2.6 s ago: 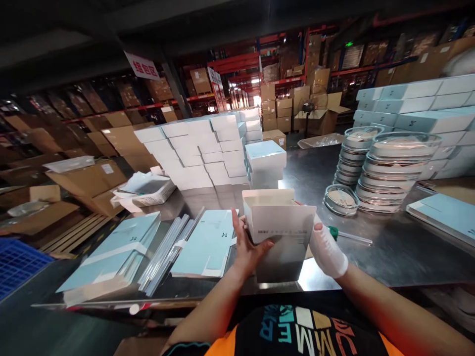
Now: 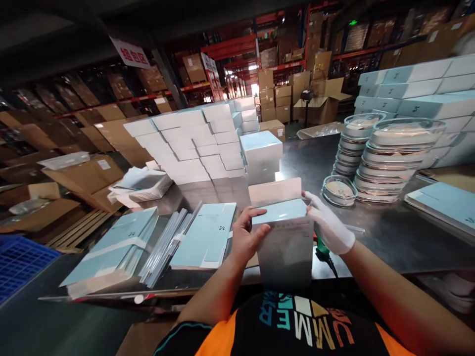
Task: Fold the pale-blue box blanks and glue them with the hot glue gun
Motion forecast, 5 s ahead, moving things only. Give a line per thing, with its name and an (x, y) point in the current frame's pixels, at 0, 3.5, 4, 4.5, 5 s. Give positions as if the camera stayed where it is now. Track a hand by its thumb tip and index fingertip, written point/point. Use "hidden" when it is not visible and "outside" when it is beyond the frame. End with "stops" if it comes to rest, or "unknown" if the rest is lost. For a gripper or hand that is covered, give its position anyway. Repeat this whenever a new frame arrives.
pale-blue and white folding box: (283, 237) (279, 225) (281, 228) (275, 231) (276, 232)
green hot glue gun: (322, 247) (342, 209) (306, 222) (314, 223) (321, 223)
left hand: (270, 226)/(265, 214) (268, 227)/(262, 216) (281, 232)/(272, 220) (262, 221)/(257, 214) (267, 229)/(260, 220)
right hand: (302, 206)/(297, 197) (326, 227)/(328, 218) (303, 233)/(308, 236) unknown

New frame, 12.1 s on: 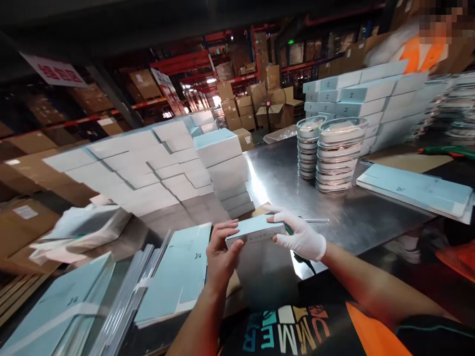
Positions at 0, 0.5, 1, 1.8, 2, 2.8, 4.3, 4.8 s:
pale-blue and white folding box: (263, 257) (254, 228) (238, 228) (283, 187) (282, 193) (256, 241) (240, 244) (245, 241)
green hot glue gun: (295, 247) (295, 247) (295, 247) (295, 247) (295, 247) (295, 247) (268, 237) (270, 223)
lidded glass food container: (343, 129) (343, 129) (338, 137) (324, 165) (319, 176) (249, 230) hidden hidden
left hand: (239, 238)/(232, 231) (231, 234)/(216, 202) (226, 252)/(210, 236) (279, 215)/(282, 208) (278, 226)/(273, 210) (252, 267)/(236, 245) (233, 249)/(226, 240) (241, 248)/(232, 239)
right hand: (271, 239)/(266, 223) (274, 174)/(274, 151) (337, 122)/(334, 128) (295, 187)/(294, 185) (327, 167)/(325, 167) (276, 244)/(272, 208) (278, 242)/(278, 240) (274, 238)/(280, 238)

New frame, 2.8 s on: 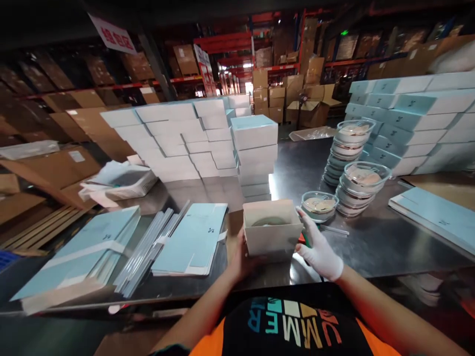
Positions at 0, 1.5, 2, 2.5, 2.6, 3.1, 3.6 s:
pale-blue and white folding box: (272, 233) (260, 232) (264, 231) (265, 235) (266, 236) (268, 240) (269, 247)
green hot glue gun: (306, 237) (299, 232) (300, 219) (273, 221) (265, 221) stops
left hand: (263, 256)/(251, 232) (254, 234)/(246, 224) (260, 236)/(252, 225) (249, 228)/(246, 220) (252, 231)/(251, 221) (255, 247)/(249, 232) (260, 267)/(265, 240)
right hand: (297, 242)/(298, 206) (300, 240)/(300, 238) (293, 235)/(299, 237) unknown

